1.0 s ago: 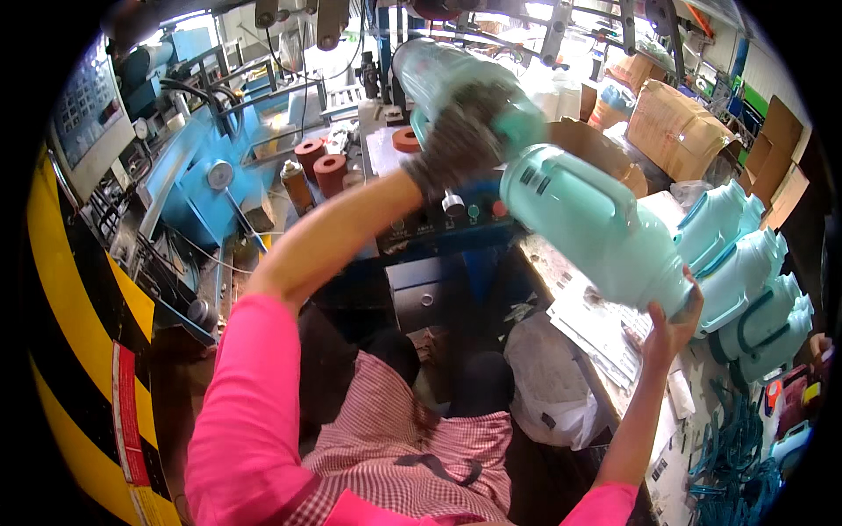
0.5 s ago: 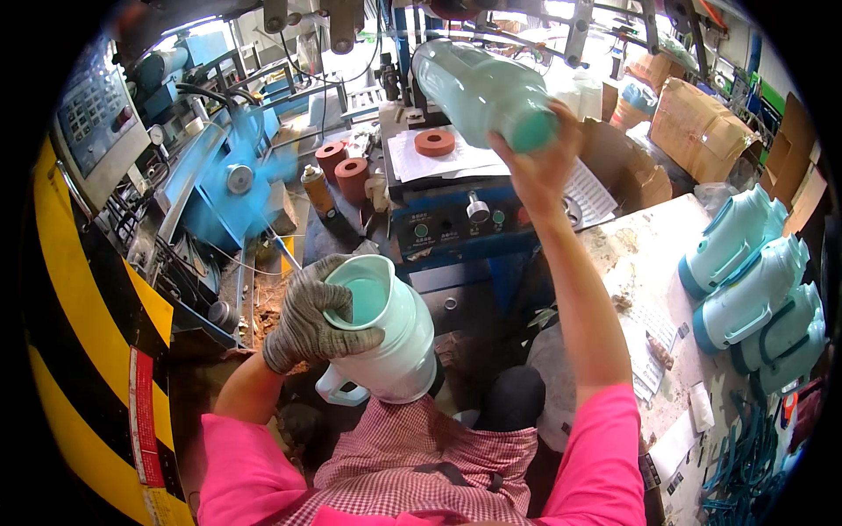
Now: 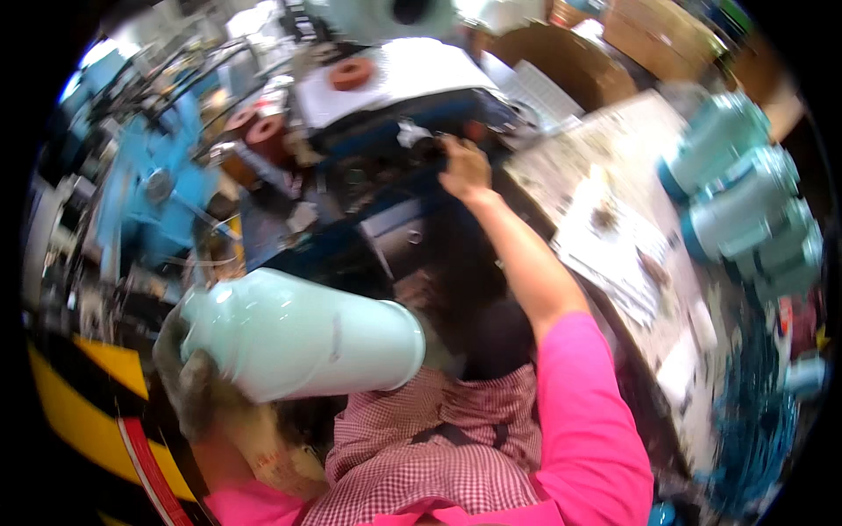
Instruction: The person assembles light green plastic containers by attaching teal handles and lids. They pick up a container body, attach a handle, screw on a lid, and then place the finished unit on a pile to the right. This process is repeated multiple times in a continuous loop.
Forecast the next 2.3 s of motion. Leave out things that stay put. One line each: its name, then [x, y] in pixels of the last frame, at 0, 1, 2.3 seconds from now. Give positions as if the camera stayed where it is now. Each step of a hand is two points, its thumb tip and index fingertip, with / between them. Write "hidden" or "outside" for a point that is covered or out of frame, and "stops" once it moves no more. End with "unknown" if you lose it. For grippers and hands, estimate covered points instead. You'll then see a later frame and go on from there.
light green plastic jug body: [307, 338] [483, 435] [454, 433]
teal plastic carry handle: hidden [734, 407] [494, 326]
left hand: [193, 362]/[188, 306] outside/[462, 478] [433, 420]/[428, 414]
right hand: [444, 168]/[441, 140] [762, 391]/[763, 392] [540, 395]/[531, 405]

